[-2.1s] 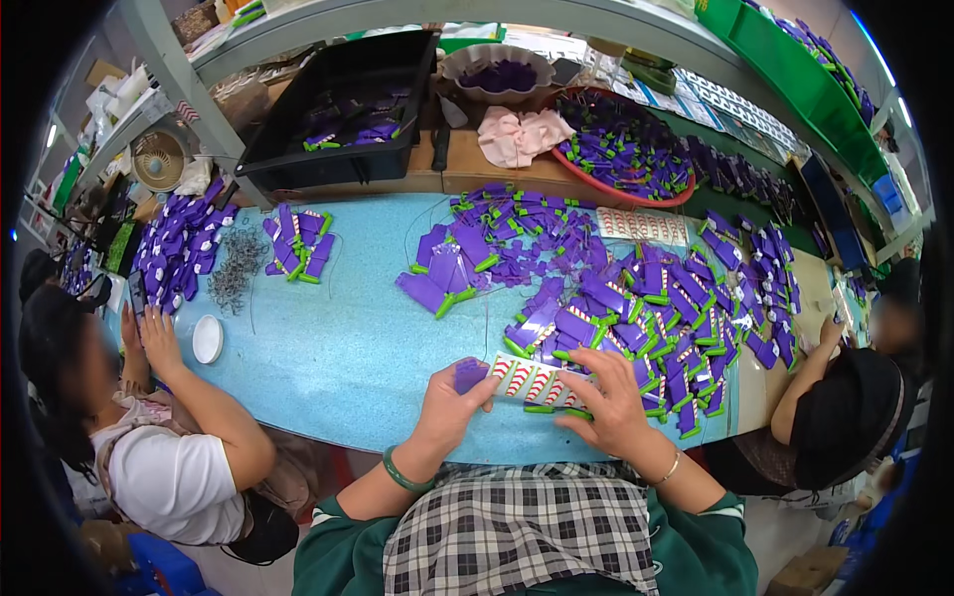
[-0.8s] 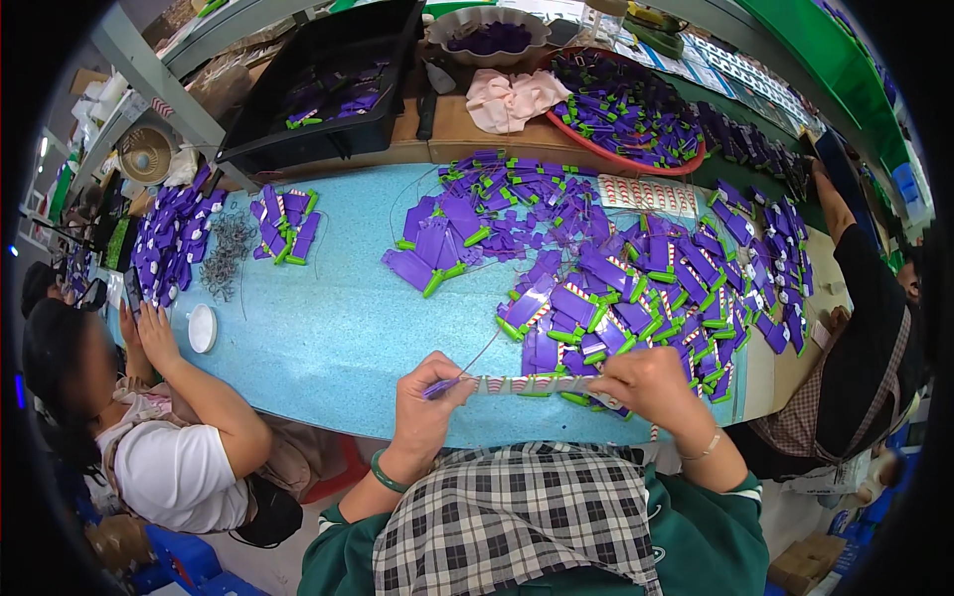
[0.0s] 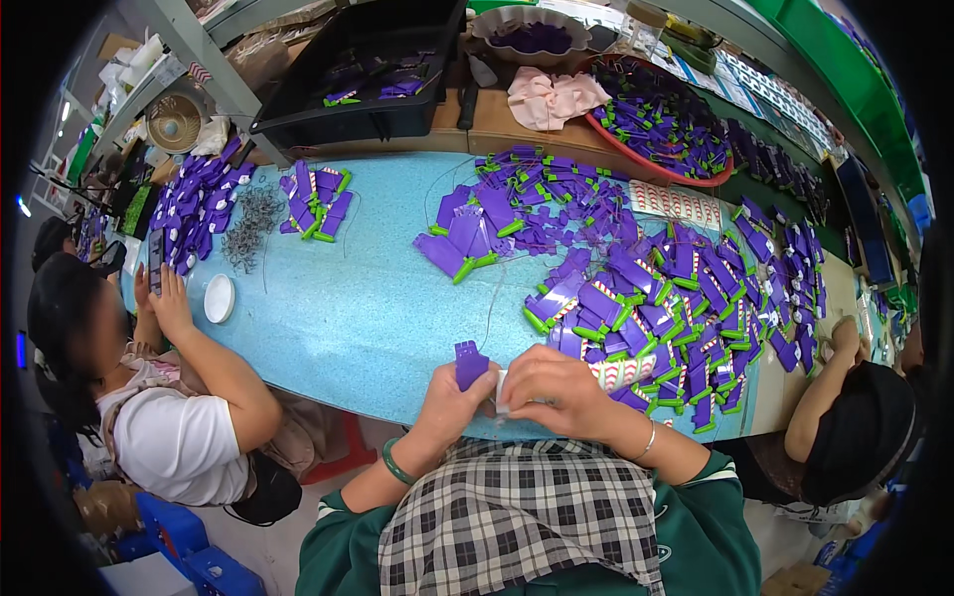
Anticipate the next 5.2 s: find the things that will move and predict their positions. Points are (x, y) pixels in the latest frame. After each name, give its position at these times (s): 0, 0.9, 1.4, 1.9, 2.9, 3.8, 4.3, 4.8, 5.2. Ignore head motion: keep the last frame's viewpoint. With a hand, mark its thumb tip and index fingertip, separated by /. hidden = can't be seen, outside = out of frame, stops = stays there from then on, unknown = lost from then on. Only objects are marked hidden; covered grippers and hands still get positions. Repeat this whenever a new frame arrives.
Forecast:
red-and-white sticker sheet: (584, 381) (541, 366) stops
purple toy body with green end: (473, 370) (505, 330) (513, 336) (519, 345) (540, 378) (541, 397) (606, 303) (569, 321) (604, 298)
red-and-white striped sticker: hidden (539, 343) (535, 348) (542, 351) (556, 385) hidden hidden hidden hidden
left hand: (490, 372)/(498, 375) (512, 347)/(517, 317) (515, 363)/(524, 317) (539, 372)/(543, 338) (541, 379)/(533, 382) (523, 398)/(534, 399) (554, 279)/(555, 271) (512, 211)/(516, 200) (500, 225)/(496, 204)
right hand: (513, 404)/(520, 398) (534, 356)/(544, 352) (530, 359)/(544, 356) (536, 362)/(552, 363) (567, 341)/(542, 325) (541, 390)/(553, 418) (600, 324)/(599, 303) (585, 340)/(575, 312) (604, 321)/(608, 274)

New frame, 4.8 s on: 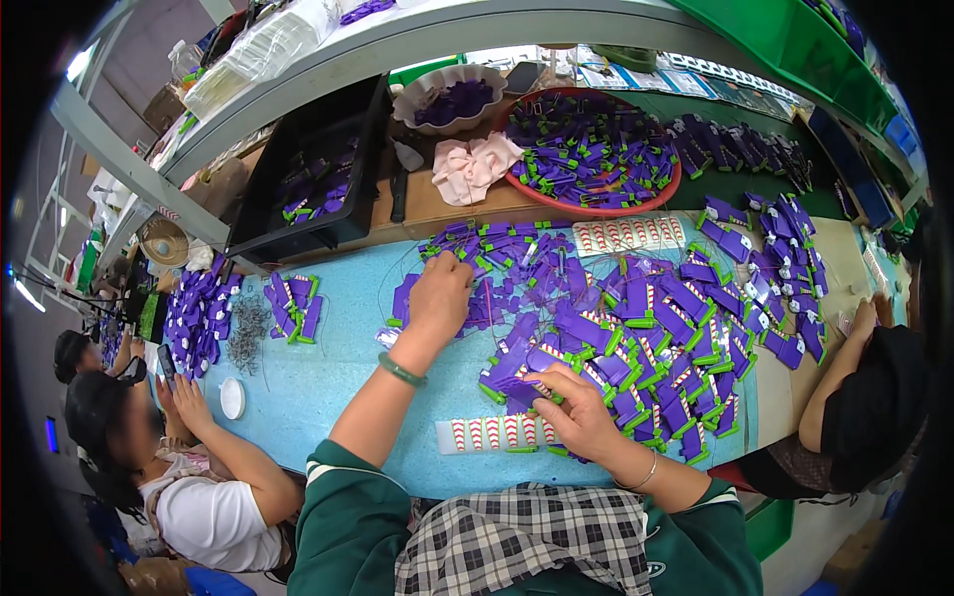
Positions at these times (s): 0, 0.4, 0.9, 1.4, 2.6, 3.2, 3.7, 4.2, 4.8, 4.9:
purple toy body with green end: (520, 387) (543, 364) (489, 386) (461, 430) (473, 434) (511, 440) hidden hidden hidden hidden
purple toy body with green end: (404, 343) (404, 343) (404, 343) (404, 343) (404, 343) (404, 343) (391, 338) (425, 415) stops
small purple part with green tip: hidden (444, 302) (463, 385) (482, 432) hidden hidden hidden hidden hidden hidden
left hand: (463, 286)/(463, 275) (439, 311)/(431, 293) (455, 393)/(449, 376) (477, 444)/(479, 428) (485, 433)/(486, 427) (494, 422)/(495, 418) (404, 329)/(383, 310) (434, 416)/(438, 401) (455, 429)/(459, 427) (454, 425)/(461, 419)
right hand: (540, 402)/(524, 379) (550, 385)/(540, 341) (510, 398)/(478, 374) (488, 457)/(470, 420) (481, 427)/(486, 418) (521, 403)/(528, 397) (482, 429)/(481, 410) (469, 434)/(465, 428) (462, 418)/(463, 404) (463, 424)/(468, 413)

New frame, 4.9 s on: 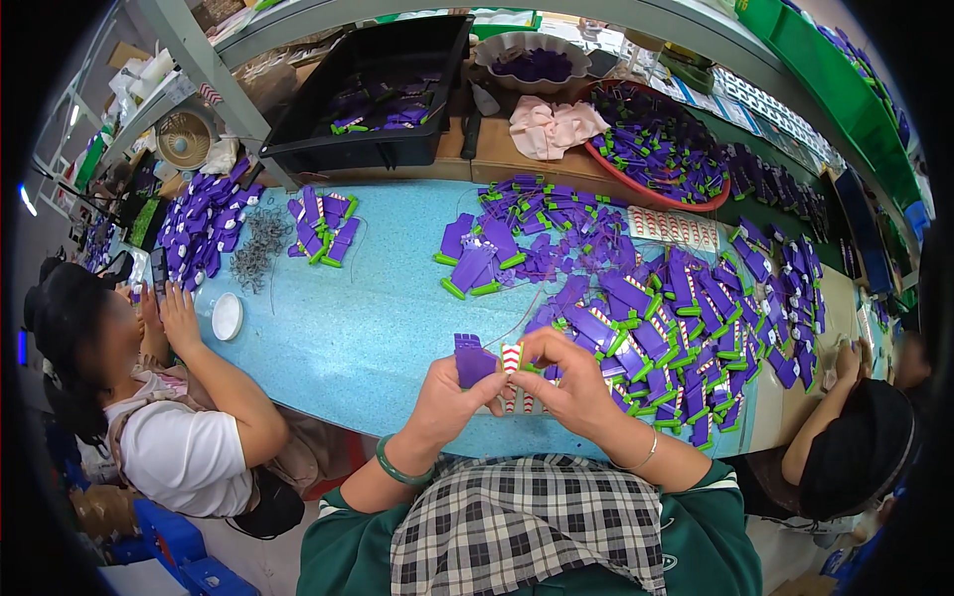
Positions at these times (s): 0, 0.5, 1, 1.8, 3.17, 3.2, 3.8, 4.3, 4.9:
purple toy body with green end: (475, 364) (496, 356) (498, 361) (533, 392) (552, 377) (562, 375) (591, 332) (566, 341) (530, 378)
red-and-white striped sticker: (511, 359) (520, 360) (522, 368) (517, 401) (563, 371) (572, 371) (599, 332) (563, 335) (516, 339)
left hand: (499, 374)/(505, 370) (500, 373)/(510, 340) (518, 387)/(524, 356) (534, 377)/(547, 413) (535, 379)/(539, 373) (544, 374)/(547, 368) (526, 239)/(526, 233) (533, 354)/(535, 333) (533, 393)/(536, 383)
right hand: (515, 373)/(521, 362) (515, 377)/(525, 372) (520, 377)/(533, 376) (524, 381)/(516, 377) (573, 377)/(574, 367) (574, 372)/(577, 360) (593, 354)/(587, 315) (575, 367)/(565, 332) (552, 384)/(539, 358)

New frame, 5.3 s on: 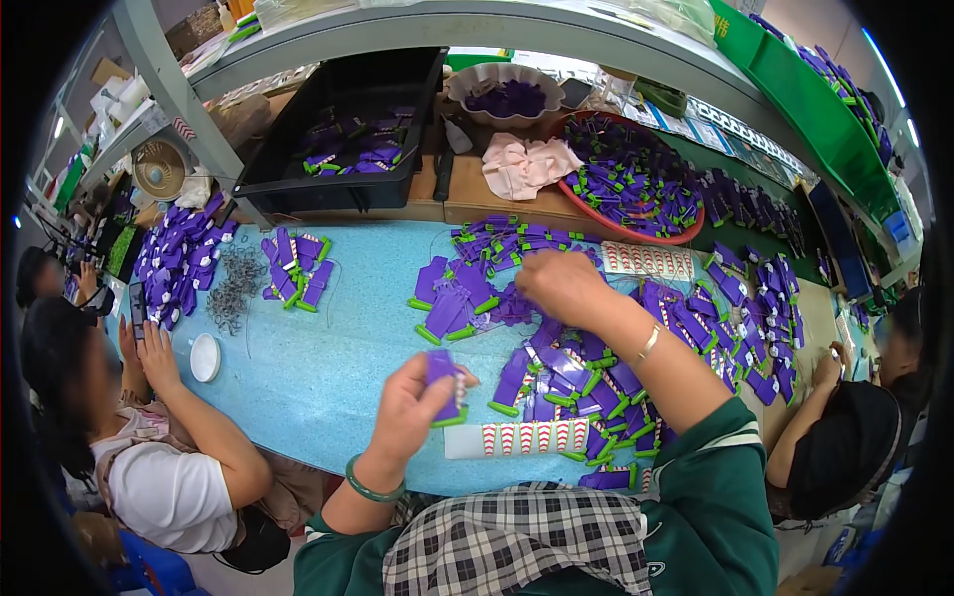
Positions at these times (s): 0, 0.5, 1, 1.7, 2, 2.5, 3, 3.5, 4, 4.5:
purple toy body with green end: (444, 386) (427, 373) (504, 411) (652, 307) hidden hidden hidden hidden hidden hidden
purple toy body with green end: (444, 314) (444, 314) (444, 314) (438, 318) (435, 320) (450, 412) (445, 406) (449, 410) (463, 414) (478, 396)
red-and-white striped sticker: (461, 387) (439, 377) hidden hidden hidden hidden hidden hidden hidden hidden
red-and-white striped sticker: hidden hidden hidden hidden hidden hidden (511, 432) (508, 400) (490, 398) (501, 400)
left hand: (446, 377)/(456, 372) (429, 364)/(441, 358) (515, 416)/(513, 411) (450, 327)/(436, 302) (437, 325)/(440, 303) (456, 420)/(459, 404) (460, 418)/(465, 403) (478, 417)/(478, 416) (491, 422)/(490, 423) (484, 416)/(491, 377)
right hand: (526, 300)/(531, 294) (519, 322)/(517, 310) (517, 405)/(527, 399) (645, 318)/(651, 307) (517, 433)/(518, 414) (496, 430)/(494, 425) (501, 425)/(502, 413) (522, 407)/(521, 383) (516, 405)/(519, 379) (501, 412)/(506, 407)

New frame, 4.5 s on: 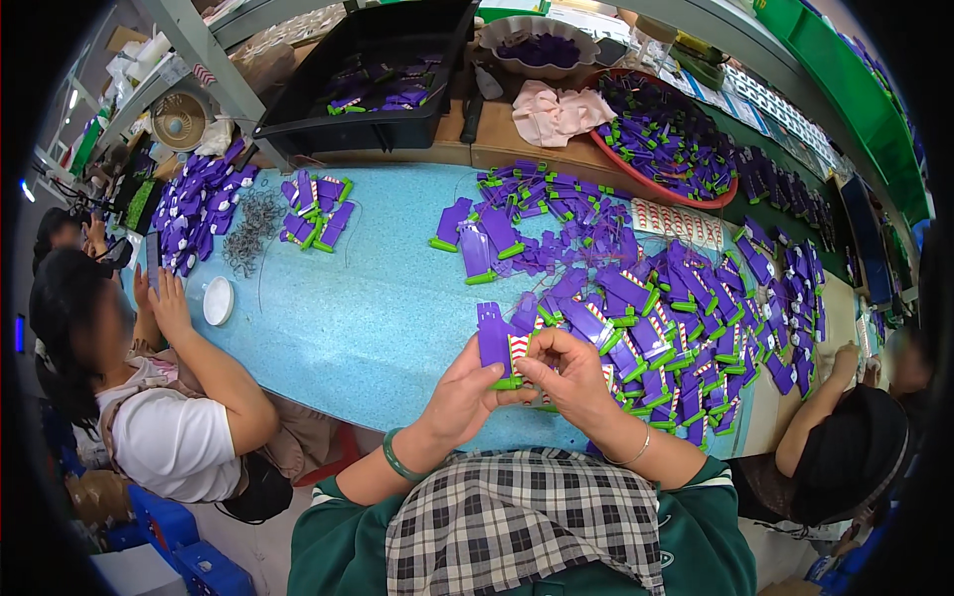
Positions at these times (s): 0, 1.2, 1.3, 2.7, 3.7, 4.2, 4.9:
purple toy body with green end: (495, 344) (509, 380) (511, 387) (532, 405) (595, 307) (558, 334) (508, 384)
small purple part with green tip: hidden hidden hidden hidden (511, 222) (518, 331) hidden
red-and-white striped sticker: (519, 350) (517, 388) (516, 383) hidden (599, 310) hidden hidden
left hand: (500, 366)/(510, 326) (510, 371)/(534, 378) (515, 372)/(536, 389) (510, 403)/(521, 401) (515, 231)/(512, 216) (510, 343)/(513, 329) (516, 388)/(503, 383)
right hand: (517, 363)/(523, 358) (507, 387)/(514, 352) (506, 392)/(510, 358) (526, 399)/(532, 427) (588, 334)/(585, 295) (568, 361)/(551, 331) (530, 390)/(529, 372)

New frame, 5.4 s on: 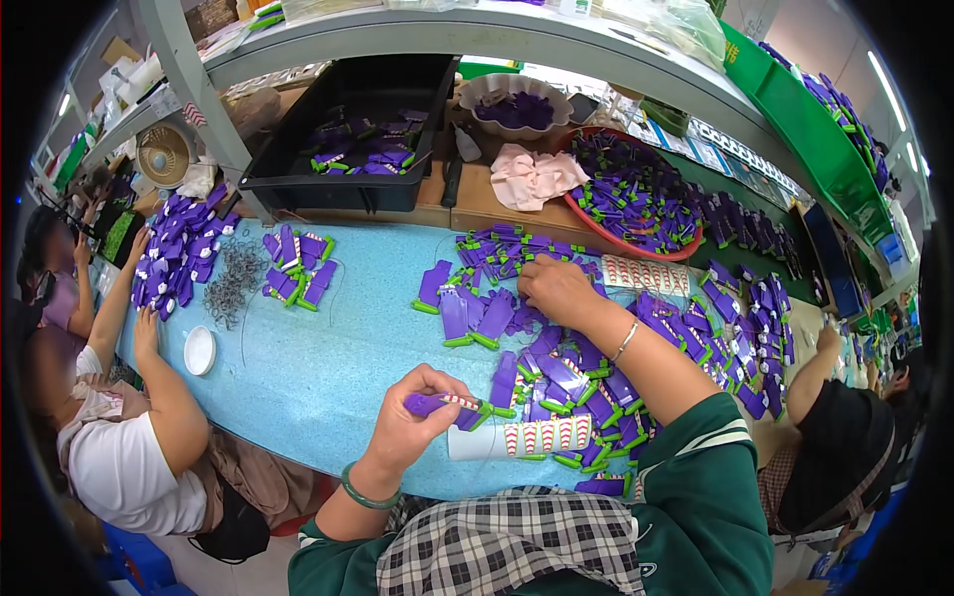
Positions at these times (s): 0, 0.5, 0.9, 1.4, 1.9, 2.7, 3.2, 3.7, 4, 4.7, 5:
purple toy body with green end: (440, 404) (443, 384) (471, 390) (483, 409) (505, 417) (502, 401) (542, 382) (563, 388) hidden hidden hidden
purple toy body with green end: (495, 317) (495, 317) (495, 317) (495, 317) (495, 317) (495, 317) (495, 317) (495, 309) (459, 351) (477, 407) (485, 396)
left hand: (460, 404)/(449, 398) (458, 387)/(459, 380) (482, 381)/(484, 375) (501, 403)/(499, 394) (515, 421)/(520, 411) (510, 401)/(520, 411) (539, 371)/(534, 360) (496, 321)/(491, 295) (472, 359)/(475, 349) (504, 421)/(503, 421) (494, 407)/(495, 377)
right hand: (531, 298)/(531, 292) (523, 303)/(524, 287) (512, 405)/(515, 394) (525, 400)/(523, 396) (527, 412)/(527, 404) (519, 409)/(520, 382) (547, 395)/(558, 343) (562, 406)/(567, 392) (512, 433)/(514, 424) (526, 411)/(530, 397) (514, 416)/(520, 409)

